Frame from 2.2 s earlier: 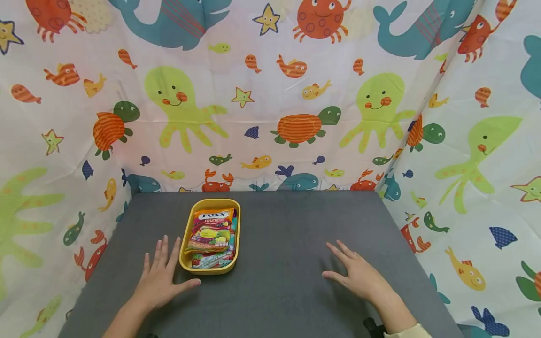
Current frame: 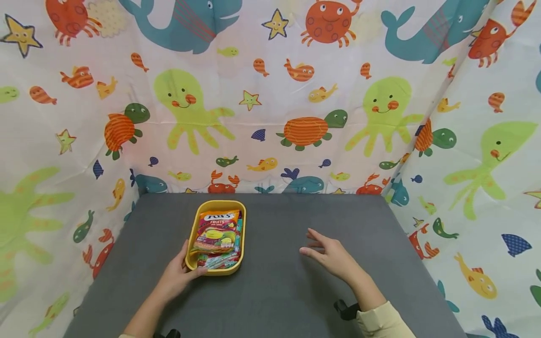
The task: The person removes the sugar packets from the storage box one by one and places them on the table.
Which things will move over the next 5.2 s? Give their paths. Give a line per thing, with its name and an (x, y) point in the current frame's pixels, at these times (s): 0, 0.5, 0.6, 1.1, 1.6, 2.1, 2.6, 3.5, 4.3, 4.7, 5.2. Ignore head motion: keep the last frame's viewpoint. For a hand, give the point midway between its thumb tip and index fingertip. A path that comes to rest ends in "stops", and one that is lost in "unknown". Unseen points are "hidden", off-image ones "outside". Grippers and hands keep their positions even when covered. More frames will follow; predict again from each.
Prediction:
right hand: (306, 238) (299, 234) (297, 233) (291, 230) (284, 227) (279, 226) (271, 224) (259, 223) (251, 223) (247, 223) (241, 224)

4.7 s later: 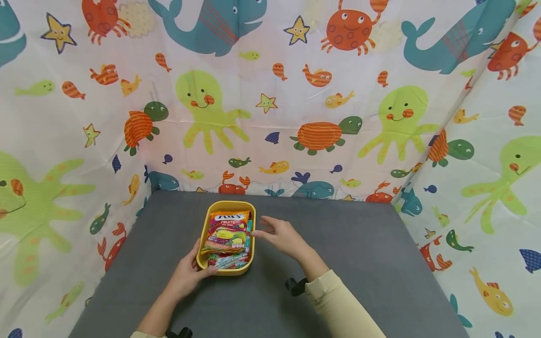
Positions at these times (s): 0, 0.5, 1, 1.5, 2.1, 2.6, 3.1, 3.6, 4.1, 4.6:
orange Fox's Fruits candy packet: (227, 233) (227, 233) (227, 233) (226, 233) (226, 232) (225, 230) (225, 230) (226, 230) (229, 229) (236, 222)
right hand: (259, 224) (253, 225) (247, 226) (245, 224) (245, 220) (242, 221) (239, 222) (236, 225) (240, 221) (249, 216)

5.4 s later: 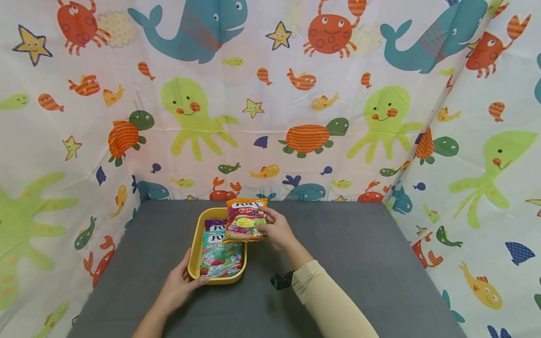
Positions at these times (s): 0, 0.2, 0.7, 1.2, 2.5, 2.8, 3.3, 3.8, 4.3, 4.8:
orange Fox's Fruits candy packet: (246, 220) (249, 220) (256, 218) (263, 218) (270, 223) stops
right hand: (259, 214) (263, 214) (271, 213) (276, 212) (282, 216) (281, 217) (280, 218) (282, 220) (285, 222) (291, 215)

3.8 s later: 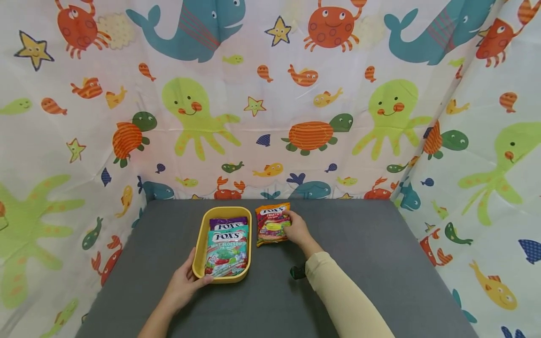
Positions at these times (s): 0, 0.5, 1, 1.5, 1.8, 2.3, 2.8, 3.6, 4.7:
right hand: (286, 219) (289, 220) (295, 213) (283, 210) (270, 213) (246, 222) (230, 234) (219, 250) (224, 249)

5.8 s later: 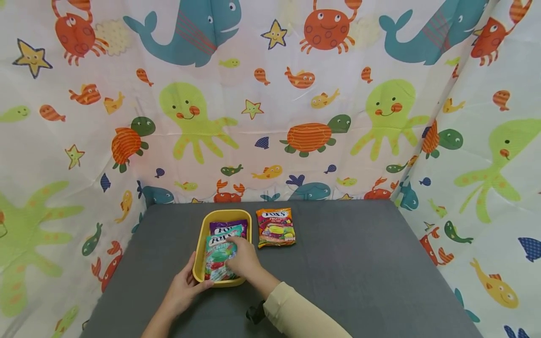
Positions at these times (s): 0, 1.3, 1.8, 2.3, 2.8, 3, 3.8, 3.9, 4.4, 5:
teal Fox's Mint Blossom candy packet: (223, 256) (235, 246) (250, 246) (270, 246) (286, 247) (293, 244) (311, 234) (313, 232) (315, 225) (314, 222)
right hand: (229, 249) (247, 237) (261, 236) (281, 237) (296, 237) (303, 236) (321, 225) (323, 224) (324, 216) (322, 213)

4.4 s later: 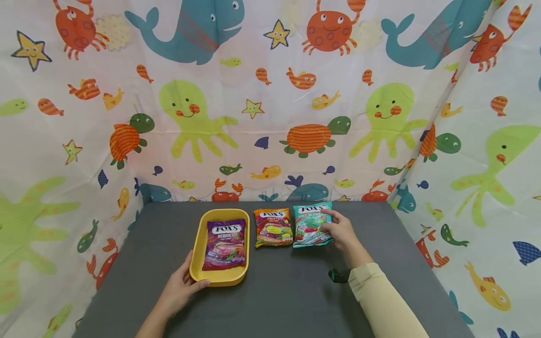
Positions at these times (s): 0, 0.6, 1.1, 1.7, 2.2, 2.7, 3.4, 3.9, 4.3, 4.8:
right hand: (322, 217) (320, 214) (321, 216) (326, 216) (320, 210) (297, 215) (255, 222) (235, 228) (231, 230) (225, 234)

